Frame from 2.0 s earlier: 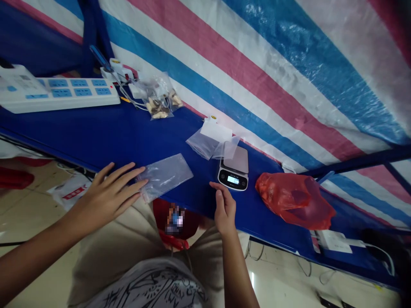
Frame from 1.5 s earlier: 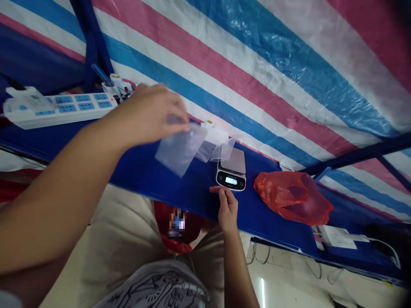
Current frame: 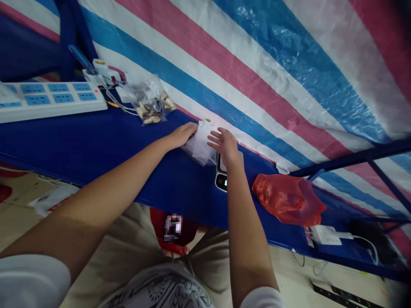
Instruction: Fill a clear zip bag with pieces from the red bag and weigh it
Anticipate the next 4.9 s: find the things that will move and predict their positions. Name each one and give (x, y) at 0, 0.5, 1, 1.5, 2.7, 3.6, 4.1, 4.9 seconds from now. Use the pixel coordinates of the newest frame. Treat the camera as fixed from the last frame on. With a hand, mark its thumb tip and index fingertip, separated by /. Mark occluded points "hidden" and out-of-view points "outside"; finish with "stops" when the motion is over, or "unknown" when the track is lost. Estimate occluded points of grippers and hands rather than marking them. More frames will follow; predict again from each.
clear zip bag: (152, 101) (152, 101) (156, 103) (230, 160) (281, 231) (381, 247) (328, 210) (317, 207)
red plastic bag: (288, 199) (288, 199) (288, 199) (288, 199) (288, 199) (298, 199) (285, 200) (280, 203)
left hand: (197, 126)/(199, 129) (177, 103)/(171, 97) (170, 84)/(153, 83) (247, 147)/(237, 144) (308, 218)/(314, 215) (289, 214)/(303, 207) (298, 181)/(284, 183) (288, 183)/(292, 180)
right hand: (222, 128)/(218, 130) (245, 204)/(240, 203) (249, 205)/(242, 205) (251, 212)/(241, 194) (298, 241)/(280, 219) (384, 269)/(367, 236) (320, 217)/(346, 216) (318, 220)/(333, 208)

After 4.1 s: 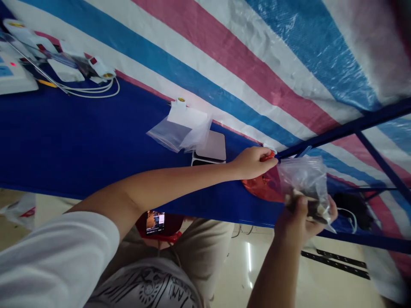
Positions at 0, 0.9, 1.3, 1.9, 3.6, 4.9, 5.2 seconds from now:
clear zip bag: (306, 188) (295, 187) (276, 181) (265, 176) hidden (272, 172) (274, 171)
red plastic bag: (265, 181) (260, 186) (257, 185) (255, 185) (261, 187) (266, 185) (267, 185)
left hand: (277, 160)/(261, 164) (265, 163)/(270, 160) (269, 167)/(274, 163) (268, 172)/(269, 169) (260, 165)/(261, 166) (269, 161)/(274, 153) (269, 162)/(273, 153)
right hand: (298, 196)/(324, 193) (295, 199)/(312, 185) (275, 188)/(278, 170) (257, 182)/(258, 177) unknown

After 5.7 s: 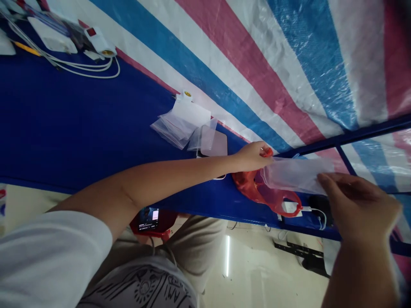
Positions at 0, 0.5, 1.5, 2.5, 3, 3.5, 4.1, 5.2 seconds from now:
clear zip bag: (297, 175) (249, 175) (130, 175) (128, 172) (128, 172) (128, 172) (128, 172) (137, 158)
left hand: (273, 161)/(271, 157) (261, 199)/(272, 181) (129, 159)/(133, 138) (115, 174)/(129, 148) (113, 172)/(130, 147) (112, 171)/(125, 145) (97, 160)/(91, 128) (119, 142)/(113, 130)

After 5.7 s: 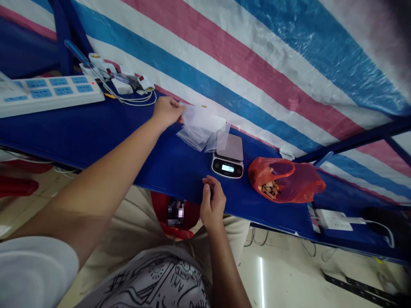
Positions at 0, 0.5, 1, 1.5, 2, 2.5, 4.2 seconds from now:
clear zip bag: (202, 121) (204, 130) (205, 125) (230, 181) (272, 223) (260, 221) (249, 231)
left hand: (184, 108)/(179, 108) (188, 128)/(187, 115) (190, 116)/(188, 116) (254, 177)/(256, 176) (275, 216)/(313, 216) (277, 218)/(296, 213) (275, 250)/(285, 250)
right hand: (207, 186)/(207, 177) (207, 186)/(205, 178) (207, 186)/(204, 178) (258, 206)/(271, 194) (291, 226)/(287, 225) (280, 218)/(277, 219) (281, 240)/(274, 227)

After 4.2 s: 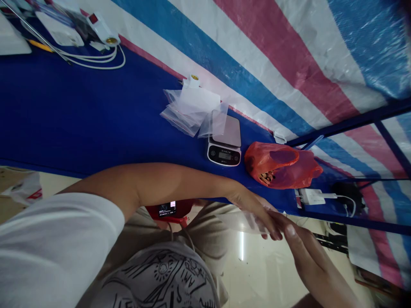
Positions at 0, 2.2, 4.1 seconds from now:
clear zip bag: (247, 219) (241, 197) (147, 166)
left hand: (280, 243)/(284, 236) (266, 178)/(267, 180) (102, 123)/(137, 124)
right hand: (284, 230)/(272, 214) (269, 147)/(270, 146) (278, 141)/(279, 141)

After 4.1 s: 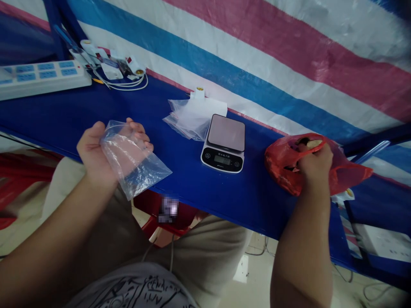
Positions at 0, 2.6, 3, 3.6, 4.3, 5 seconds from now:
clear zip bag: (134, 160) (135, 158) (166, 160) (202, 174) (202, 178) (197, 178)
handful of dried pieces: (313, 145) (348, 150) outside (213, 148) (209, 158) (199, 150)
left hand: (98, 118)/(127, 121) (94, 122)/(122, 118) (191, 150)/(199, 135) (228, 190)/(235, 138) (228, 188)/(234, 147) (222, 173)/(218, 133)
right hand: (300, 147)/(302, 147) (334, 148)/(337, 148) (362, 72)/(332, 74) (223, 149)/(203, 147) (219, 156)/(213, 157) (219, 150)/(213, 164)

